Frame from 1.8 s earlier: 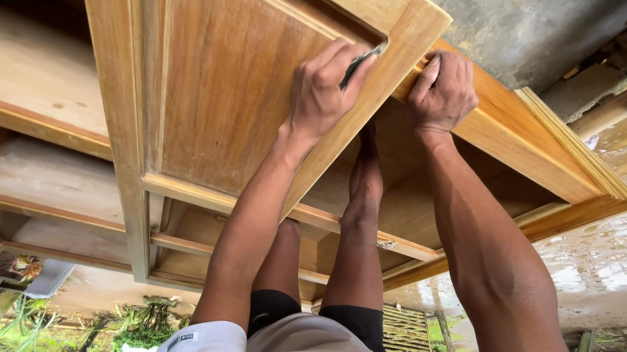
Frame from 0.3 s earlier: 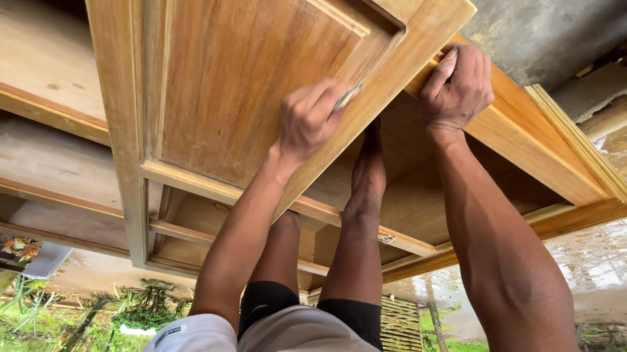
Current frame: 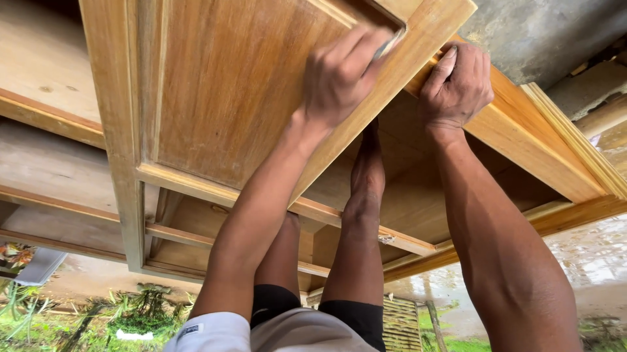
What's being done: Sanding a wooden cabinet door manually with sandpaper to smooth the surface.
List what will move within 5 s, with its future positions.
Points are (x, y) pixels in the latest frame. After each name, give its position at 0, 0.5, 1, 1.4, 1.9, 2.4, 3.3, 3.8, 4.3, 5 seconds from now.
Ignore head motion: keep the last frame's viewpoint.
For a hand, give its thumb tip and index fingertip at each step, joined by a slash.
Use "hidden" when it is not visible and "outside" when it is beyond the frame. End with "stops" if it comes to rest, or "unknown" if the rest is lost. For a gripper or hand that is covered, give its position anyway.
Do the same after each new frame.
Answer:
folded gray sandpaper: (388, 45) (333, 115) (320, 123) (335, 106) (324, 124) (355, 85) (283, 174) (330, 118) (350, 89) (299, 164)
left hand: (368, 56)/(379, 44) (324, 115)/(335, 104) (320, 117)/(325, 111) (335, 99)/(344, 90) (312, 121)/(328, 111) (340, 95)/(348, 86) (274, 169)/(285, 164) (314, 121)/(324, 115) (336, 92)/(341, 96) (305, 160)/(295, 154)
right hand: (456, 53)/(445, 55) (453, 54)/(444, 59) (450, 55)/(444, 58) (451, 55)/(443, 60) (450, 56)/(441, 60) (447, 57)/(443, 63) (443, 60)/(443, 63) (441, 61)/(442, 67) (441, 62)/(441, 67) (427, 66)/(431, 68)

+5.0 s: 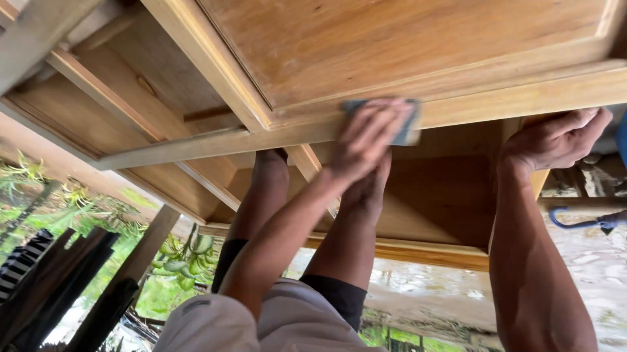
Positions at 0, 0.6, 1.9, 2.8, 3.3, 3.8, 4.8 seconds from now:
folded gray sandpaper: (390, 119) (303, 134) (365, 155) (306, 107) (274, 118) (278, 124) (305, 122)
left hand: (394, 118)/(405, 107) (309, 137)/(313, 124) (357, 158)/(349, 148) (290, 114)/(272, 95) unknown
right hand: (595, 115)/(572, 114) (595, 122)/(586, 125) (369, 168)/(359, 138) (321, 111)/(324, 96) (284, 122)/(276, 108) (277, 123)/(276, 117) (318, 116)/(309, 114)

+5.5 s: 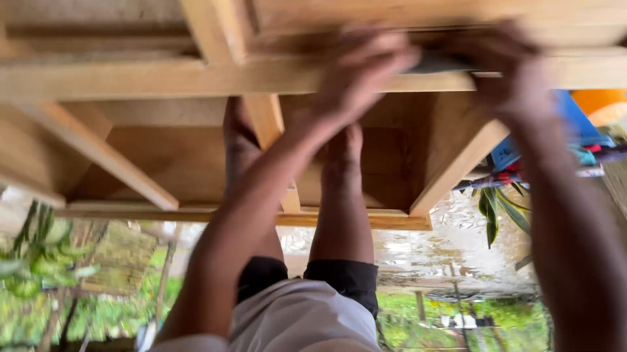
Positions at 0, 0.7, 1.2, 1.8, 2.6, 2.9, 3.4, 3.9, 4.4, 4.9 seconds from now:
folded gray sandpaper: (438, 63) (615, 57) (288, 69) (617, 59) (429, 65) outside (328, 79) (270, 70) (305, 58) (269, 63)
left hand: (406, 62)/(413, 53) (568, 51)/(602, 34) (274, 58)/(277, 68) (568, 48)/(597, 43) (350, 70)/(353, 52) (349, 92)/(347, 68) (164, 70)/(138, 41) (91, 2)/outside (94, 4)/outside (100, 6)/outside
right hand: (460, 72)/(447, 47) (564, 49)/(556, 40) (336, 60)/(324, 58) (623, 58)/(614, 35) (470, 62)/(451, 54) outside (342, 82)/(319, 60) (285, 75)/(259, 58) (313, 60)/(294, 55) (281, 65)/(262, 57)

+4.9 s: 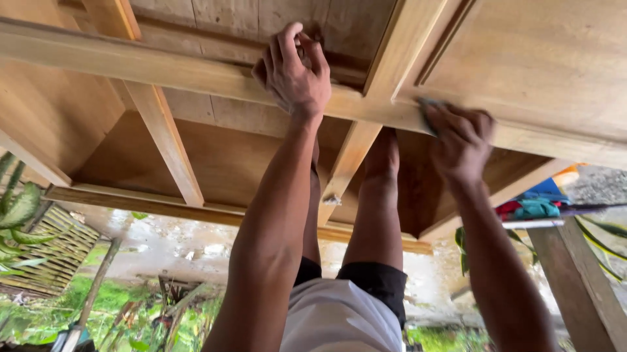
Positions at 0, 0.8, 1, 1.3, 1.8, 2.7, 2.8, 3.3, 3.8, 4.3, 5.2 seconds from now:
folded gray sandpaper: (431, 114) (451, 115) (409, 108) (504, 127) (585, 146) (541, 154) (497, 150) (429, 76) outside outside (415, 47)
left hand: (305, 42)/(301, 30) (307, 41)/(306, 31) (307, 42)/(307, 32) (309, 41)/(310, 29) (312, 47)/(320, 37) (373, 95)/(372, 83) (378, 107)/(375, 92) (207, 33)/(191, 20) (220, 42)/(211, 27) (221, 40)/(219, 27) (215, 34)/(215, 22)
right hand: (440, 118)/(427, 109) (455, 113)/(437, 103) (429, 112)/(413, 101) (511, 139)/(491, 116) (589, 154)/(568, 135) (537, 153)/(537, 150) (488, 158)/(492, 161) (417, 72)/(434, 92) outside outside (402, 69)/(426, 41)

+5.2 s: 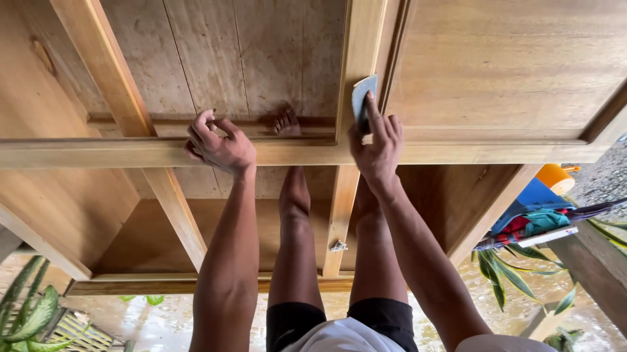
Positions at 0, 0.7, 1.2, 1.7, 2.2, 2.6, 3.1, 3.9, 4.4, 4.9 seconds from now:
folded gray sandpaper: (363, 100) (369, 75) (372, 81) (369, 102) (378, 46) (380, 59) (369, 102) (376, 89) (374, 102) (369, 101)
right hand: (360, 117)/(369, 94) (352, 93)/(386, 63) (361, 92)/(382, 52) (368, 123)/(379, 91) (365, 63)/(391, 30) (367, 68)/(389, 32) (360, 106)/(378, 71) (366, 83)/(381, 46) (362, 114)/(373, 82) (358, 116)/(375, 85)

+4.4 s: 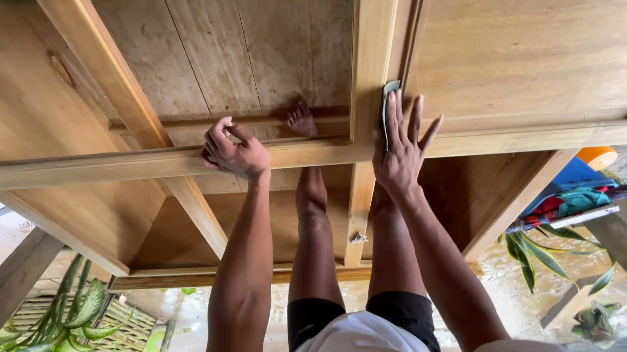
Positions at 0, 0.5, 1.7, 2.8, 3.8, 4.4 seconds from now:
folded gray sandpaper: (390, 106) (384, 104) (381, 95) (393, 101) (383, 116) (562, 148)
left hand: (228, 128)/(232, 123) (226, 128)/(232, 124) (236, 128)/(238, 124) (233, 126)/(241, 124) (236, 127)/(241, 124) (414, 122)/(409, 88)
right hand: (378, 119)/(388, 85) (373, 121)/(390, 87) (374, 117)/(391, 78) (382, 123)/(394, 86) (389, 146)/(394, 114) (555, 139)/(571, 135)

